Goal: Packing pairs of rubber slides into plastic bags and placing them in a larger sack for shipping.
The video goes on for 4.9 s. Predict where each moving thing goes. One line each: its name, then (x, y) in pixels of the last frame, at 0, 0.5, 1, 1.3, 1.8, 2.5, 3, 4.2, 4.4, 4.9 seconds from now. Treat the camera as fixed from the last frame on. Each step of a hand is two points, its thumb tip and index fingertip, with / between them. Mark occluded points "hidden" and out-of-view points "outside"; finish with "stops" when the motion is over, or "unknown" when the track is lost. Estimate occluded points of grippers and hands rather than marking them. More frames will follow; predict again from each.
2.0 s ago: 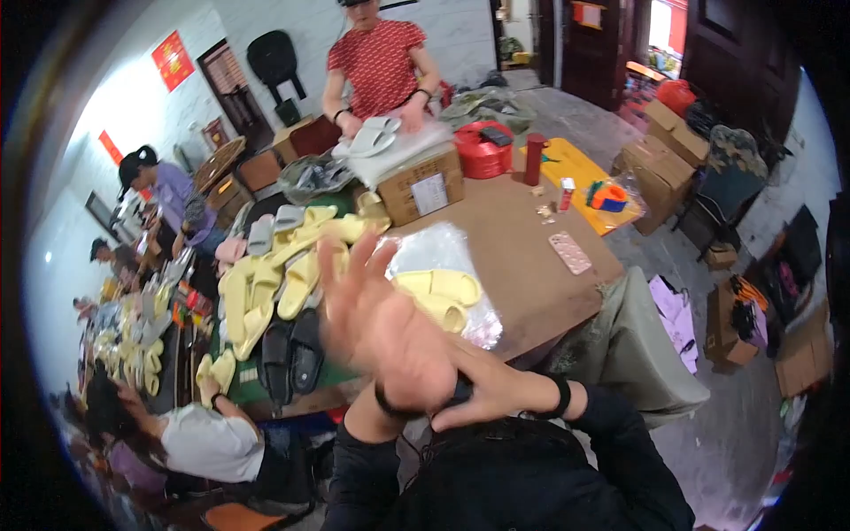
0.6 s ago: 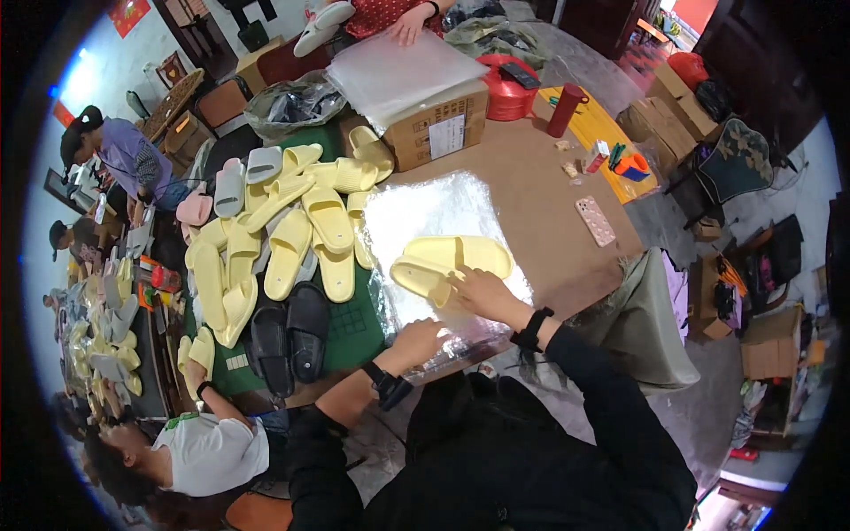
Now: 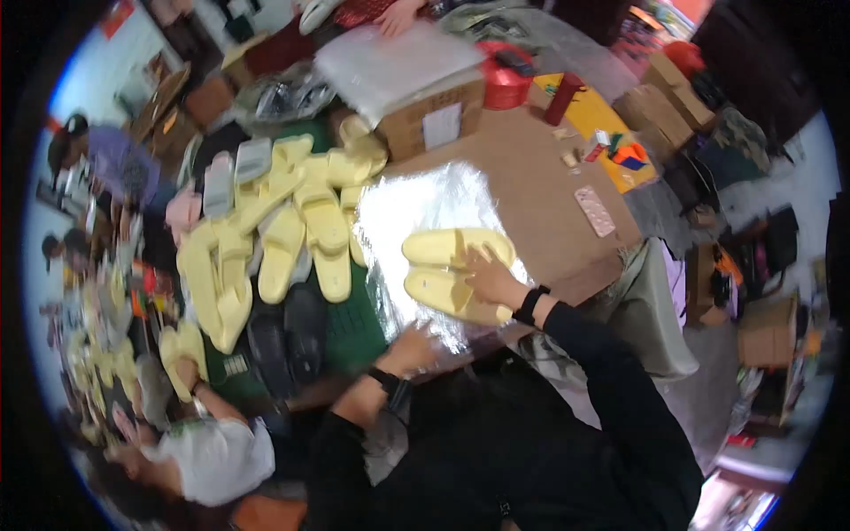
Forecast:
pair of yellow slides: (457, 273) (461, 275) (448, 273) (451, 259) (453, 240) (491, 262) (491, 262) (489, 247) (481, 250) (483, 306)
left hand: (431, 352)/(441, 340) (473, 454)/(478, 463) (564, 462)/(561, 459) (530, 466)/(535, 461) (466, 469)/(471, 463) (448, 243)/(470, 231) (273, 165)/(278, 148) (455, 329)/(459, 309) (460, 328)/(462, 308) (455, 303)/(457, 283)
right hand: (481, 292)/(471, 278) (491, 295)/(485, 276) (470, 259)/(473, 245) (468, 247)/(473, 234) (463, 237)/(481, 224) (441, 312)/(436, 285) (332, 409)/(330, 392) (476, 261)/(468, 244) (480, 270)/(472, 250) (502, 300)/(490, 292)

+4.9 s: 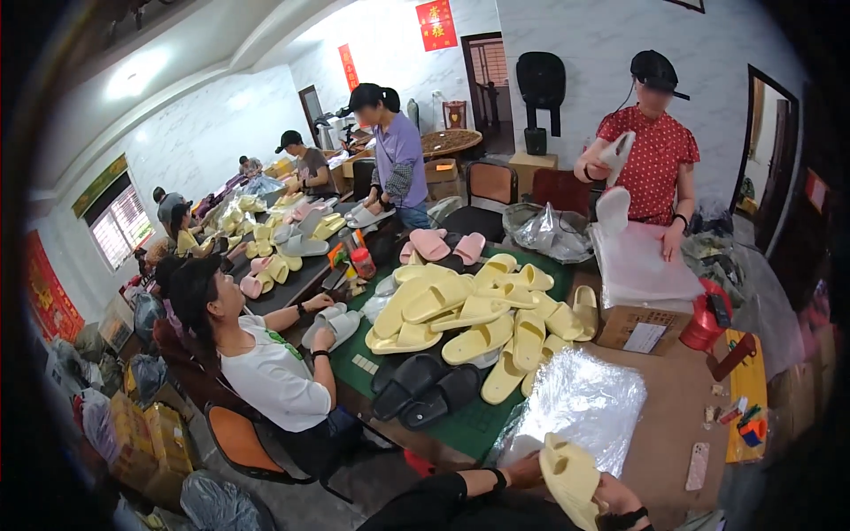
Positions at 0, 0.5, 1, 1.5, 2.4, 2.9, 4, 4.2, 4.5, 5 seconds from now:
pair of yellow slides: (571, 481) (559, 492) (596, 474) (604, 438) (587, 436) (580, 439) stops
clear plastic bag: hidden hidden (560, 419) (580, 427) (605, 436) (610, 443) (605, 445) (602, 444) (601, 446) (584, 441)
left hand: (546, 472)/(561, 458) (538, 453)/(553, 447) (569, 454)/(583, 438) (572, 487)/(591, 472) (524, 472)/(546, 444) (517, 473)/(541, 454) (521, 472)/(541, 463) (521, 473)/(541, 463) (520, 483)/(535, 474) outside
right hand: (584, 488)/(580, 478) (576, 507)/(576, 491) (587, 485)/(592, 480) (579, 462)/(585, 455) (552, 474)/(557, 474) (537, 488)/(542, 481) (544, 503)/(549, 497) (545, 504)/(549, 499) (556, 487)/(561, 481) (540, 496)/(555, 485)

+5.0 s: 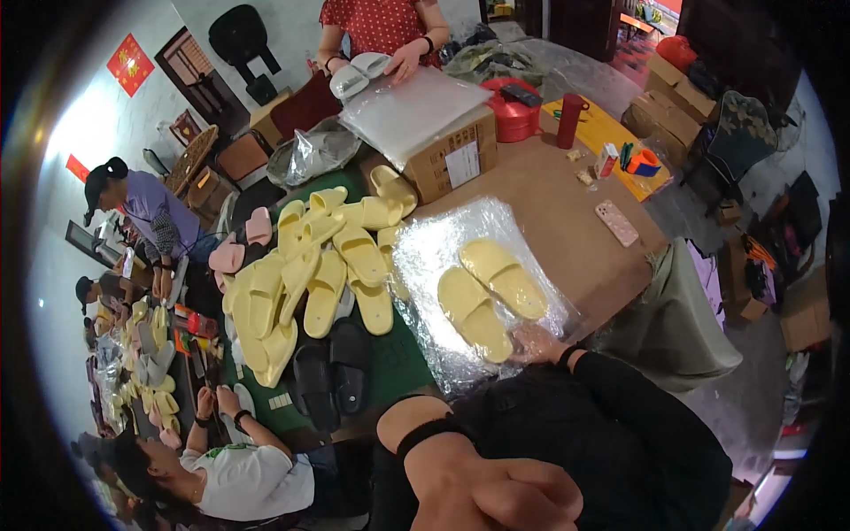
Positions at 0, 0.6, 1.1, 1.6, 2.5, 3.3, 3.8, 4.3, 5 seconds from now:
clear plastic bag: (486, 300) (629, 337) (629, 337) (629, 337) (629, 337) (629, 337) (495, 338) (566, 229) (523, 220)
right hand: (513, 359)/(514, 339) (520, 356)/(526, 330) (560, 364)/(568, 342) (585, 382)/(590, 367) (549, 382)/(546, 358) (540, 357)/(526, 342) (532, 363)/(511, 342) (531, 332)/(519, 312) (531, 327)/(523, 304)

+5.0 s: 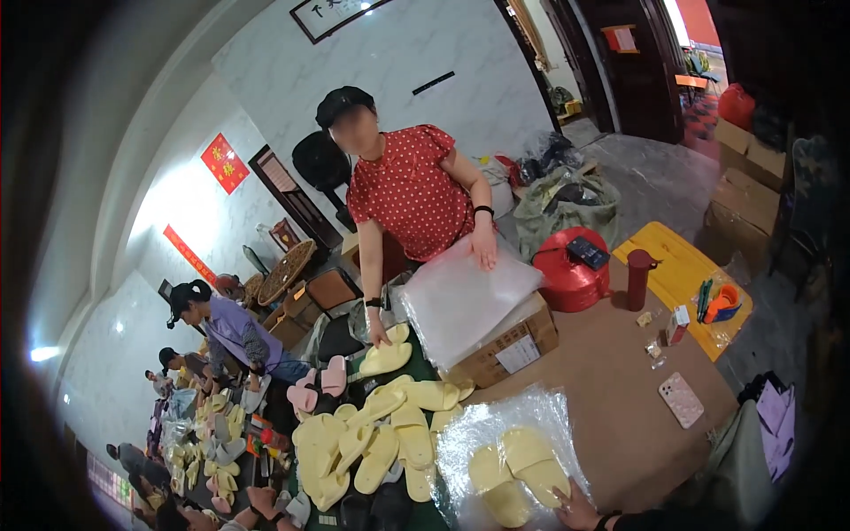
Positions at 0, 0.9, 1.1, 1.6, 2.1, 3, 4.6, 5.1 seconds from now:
pair of yellow slides: (518, 474) (527, 456) (535, 452) (569, 468) (573, 478) (614, 394) stops
pair of gray slides: hidden hidden hidden hidden (267, 495) (293, 469) (401, 457) outside
clear plastic bag: (515, 471) (543, 482) (563, 491) (594, 512) (578, 516) (619, 421) (625, 431) (625, 431)
left hand: (517, 499)/(526, 494) (534, 508)/(546, 498) (547, 494)/(556, 480) (585, 509)/(590, 495) (610, 523)/(616, 512) (350, 473)/(339, 465) (433, 448)/(440, 441) (529, 476)/(533, 476)
right hand: (561, 507)/(558, 486) (565, 497)/(565, 481) (582, 510)/(579, 511) (607, 470)/(584, 477) (608, 475)/(594, 482) (636, 421)/(640, 412) (523, 508)/(540, 470) (578, 461)/(583, 440)

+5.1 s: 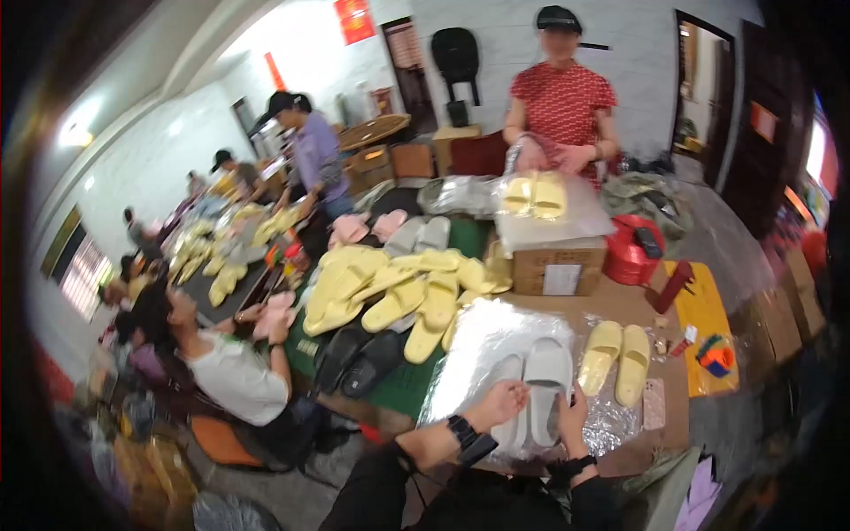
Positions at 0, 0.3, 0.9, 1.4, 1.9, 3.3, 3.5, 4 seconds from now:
pair of gray slides: (534, 390) (519, 373) (512, 371) (486, 387) (478, 439) (518, 386) (520, 371) (505, 376)
left hand: (522, 382)/(525, 384) (518, 388)/(514, 380) (477, 446)/(495, 433) (473, 437)/(487, 426) (488, 411)/(504, 396) (494, 429)/(513, 418) (491, 432)/(511, 420) (473, 426)/(479, 400)
right hand: (562, 395)/(575, 380) (561, 371)/(572, 357) (509, 381)/(519, 369) (523, 410)/(527, 402) (507, 470)/(500, 457) (500, 411)/(514, 402) (505, 397)/(522, 382) (513, 432)/(521, 431)

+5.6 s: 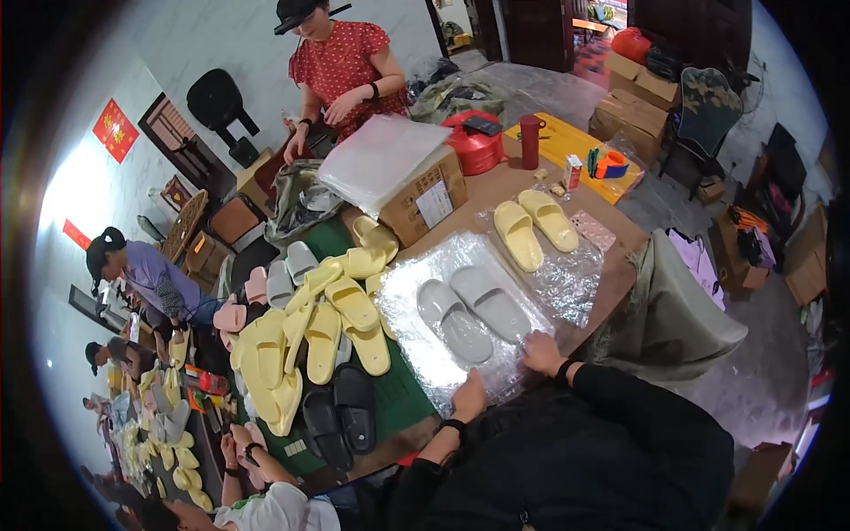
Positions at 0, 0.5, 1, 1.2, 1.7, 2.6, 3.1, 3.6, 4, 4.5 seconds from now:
pair of gray slides: (473, 312) (473, 312) (473, 312) (473, 312) (473, 312) hidden hidden (549, 303) (538, 250) (500, 212)
clear plastic bag: (470, 320) (468, 319) (470, 321) (470, 322) (472, 324) (512, 315) (538, 300) (542, 308) (537, 260) (515, 237)
left hand: (479, 387)/(472, 374) (479, 387)/(474, 376) (480, 388)/(476, 378) (481, 388)/(476, 376) (484, 387)/(477, 378) (477, 357)/(478, 357) (530, 359)/(529, 361) (575, 356)/(571, 351) (530, 360)/(512, 339) (524, 369)/(513, 348)
right hand: (523, 356)/(528, 353) (522, 359)/(518, 347) (521, 359)/(512, 343) (521, 359)/(513, 345) (519, 364)/(516, 357) (503, 361)/(508, 362) (545, 314)/(544, 323) (553, 329)/(552, 320) (553, 270)/(554, 250) (533, 274)/(529, 280)

